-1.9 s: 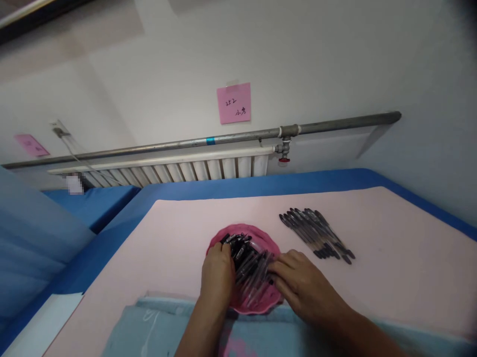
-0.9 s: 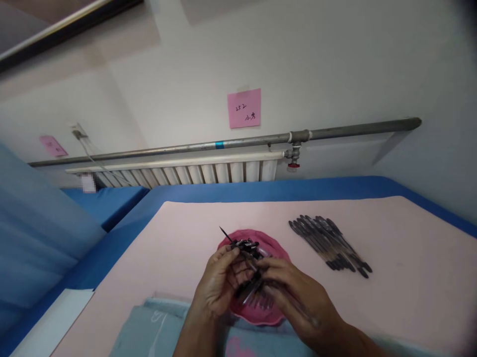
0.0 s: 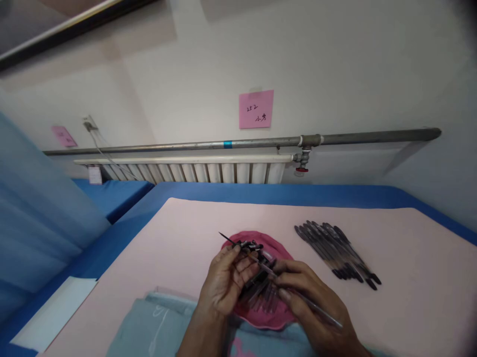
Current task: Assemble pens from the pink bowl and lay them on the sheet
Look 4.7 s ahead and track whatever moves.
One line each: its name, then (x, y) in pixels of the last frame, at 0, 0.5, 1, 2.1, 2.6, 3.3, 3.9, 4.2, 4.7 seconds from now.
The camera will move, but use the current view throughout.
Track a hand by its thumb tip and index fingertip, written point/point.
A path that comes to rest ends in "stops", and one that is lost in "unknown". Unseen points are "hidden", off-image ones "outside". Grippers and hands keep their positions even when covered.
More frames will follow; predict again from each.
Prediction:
clear pen barrel: (304, 297) (306, 296) (304, 295) (230, 255) (230, 256) (243, 261) (269, 275) stops
thin ink refill: (239, 248) (241, 249) (243, 249) (225, 247) hidden hidden hidden hidden hidden
black pen grip: hidden hidden hidden (287, 292) (289, 277) (292, 257) (292, 257) (295, 259) (286, 265)
left hand: (242, 245)/(240, 247) (243, 246)/(242, 247) (246, 247)/(244, 248) (224, 236)/(221, 234) (233, 240)/(231, 242) (249, 251)/(252, 255) (273, 274)/(280, 279) (273, 275)/(279, 280) (274, 277)/(280, 284)
right hand: (286, 289)/(275, 285) (286, 288)/(277, 285) (285, 289)/(276, 287) (295, 256)/(288, 255) (291, 283)/(284, 281) (299, 253)/(296, 257) (296, 253)/(295, 253) (299, 253)/(297, 252) (294, 256)/(292, 255)

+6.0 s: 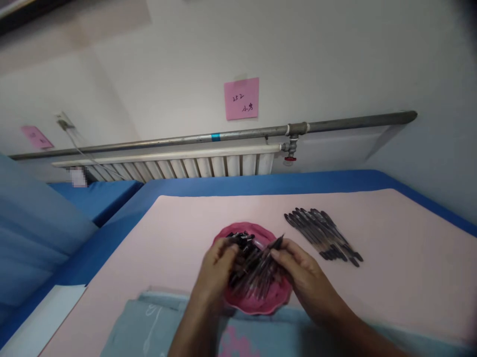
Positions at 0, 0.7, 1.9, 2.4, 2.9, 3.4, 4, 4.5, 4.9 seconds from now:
clear pen barrel: (265, 261) (292, 261) (290, 261) (290, 260) (290, 260) (289, 260) (271, 265) (271, 271) (269, 271)
black pen grip: (277, 244) (290, 231) (289, 231) (288, 230) (288, 230) (288, 230) hidden hidden hidden
left hand: (239, 246)/(241, 244) (239, 262)/(248, 258) (262, 279)/(261, 270) (244, 266)/(247, 261) (263, 283)/(264, 280) (265, 278)/(268, 283) (246, 249)/(245, 246) (247, 257)/(249, 252) (251, 251)/(246, 250)
right hand: (271, 249)/(269, 250) (287, 235)/(286, 240) (284, 236)/(284, 241) (284, 236)/(285, 242) (283, 237)/(284, 241) (283, 237)/(285, 242) (266, 269)/(252, 263) (265, 274)/(252, 270) (264, 275)/(268, 274)

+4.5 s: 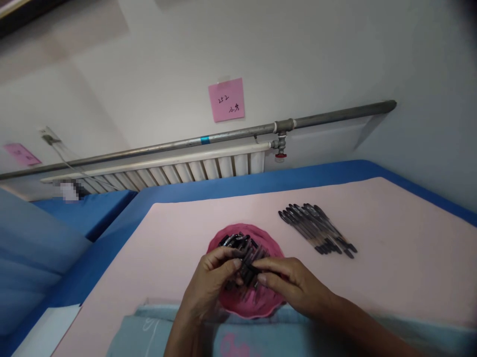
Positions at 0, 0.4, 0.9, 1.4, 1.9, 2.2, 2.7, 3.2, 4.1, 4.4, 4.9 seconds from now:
clear pen barrel: (265, 272) (263, 272) (262, 270) (256, 262) (254, 262) (250, 261) (250, 258) (250, 258) (268, 241) stops
left hand: (240, 260)/(242, 255) (243, 253)/(239, 253) (248, 252)/(242, 254) (235, 244)/(232, 247) (232, 243)/(228, 246) (231, 242)/(225, 247) (230, 242)/(226, 248) (226, 240)/(225, 246) unknown
right hand: (259, 276)/(246, 273) (258, 277)/(262, 275) (258, 271)/(260, 276) (260, 269)/(255, 268) (258, 270)/(254, 263) (257, 268)/(252, 261) (259, 266)/(253, 268) (258, 264)/(254, 268) (268, 243)/(267, 247) stops

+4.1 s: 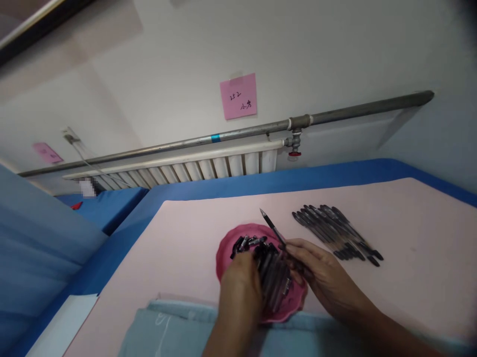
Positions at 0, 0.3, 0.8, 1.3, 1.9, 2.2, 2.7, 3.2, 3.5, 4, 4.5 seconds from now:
clear pen barrel: (283, 243) (284, 244) (283, 243) (283, 244) (284, 242) (292, 234) (299, 244) (297, 248) (299, 251) (300, 252) (297, 250)
black pen grip: (268, 221) (268, 222) (267, 222) (267, 223) (269, 221) (292, 215) (318, 235) (320, 240) (320, 245) (321, 248) (316, 246)
right hand: (284, 246)/(281, 250) (284, 245)/(283, 250) (284, 245)/(283, 250) (284, 245)/(283, 249) (285, 244)/(284, 248) (289, 244)/(290, 245) (287, 249)/(287, 249) (288, 253)/(287, 251) (285, 252)/(289, 258) (285, 251)/(285, 250) (284, 250)/(284, 249)

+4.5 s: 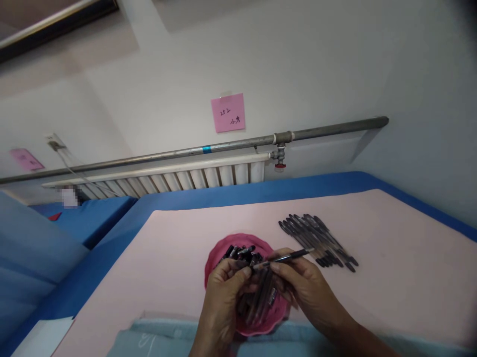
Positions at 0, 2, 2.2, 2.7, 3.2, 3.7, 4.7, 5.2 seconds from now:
clear pen barrel: (280, 259) (282, 254) (283, 258) (279, 261) (278, 261) (284, 252) (293, 237) (298, 242)
black pen grip: (297, 254) (292, 244) hidden hidden hidden hidden hidden hidden
clear and black pen cap: hidden hidden (223, 292) (220, 279) (217, 263) (214, 248) (279, 222) (284, 228)
left hand: (253, 267)/(246, 268) (244, 264)/(242, 263) (218, 252)/(219, 254) (227, 264)/(233, 264) (226, 271)/(235, 266) (221, 252)/(218, 252) (236, 259)/(239, 259) (229, 256)/(230, 260)
right hand: (269, 259)/(269, 258) (269, 257)/(271, 266) (274, 256)/(276, 263) stops

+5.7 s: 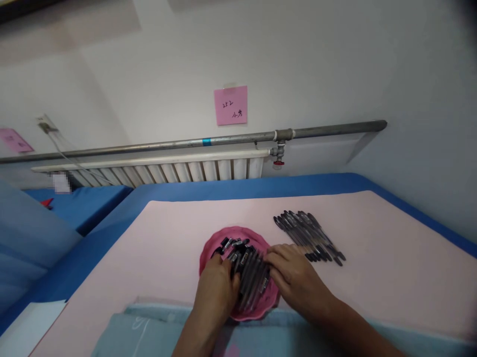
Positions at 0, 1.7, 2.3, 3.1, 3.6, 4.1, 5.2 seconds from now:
clear pen barrel: hidden (272, 254) (273, 251) (280, 257) (281, 280) (283, 281) (287, 284)
left hand: (235, 272)/(238, 272) (240, 286)/(249, 281) (240, 280)/(243, 277) (239, 264)/(241, 269) (227, 245)/(224, 248) (228, 246)/(227, 247) (230, 247)/(231, 250)
right hand: (270, 264)/(261, 267) (271, 254)/(262, 253) (270, 251)/(262, 250) (270, 255)/(265, 251) (264, 275)/(257, 274) (265, 275)/(257, 272) (266, 278)/(259, 275)

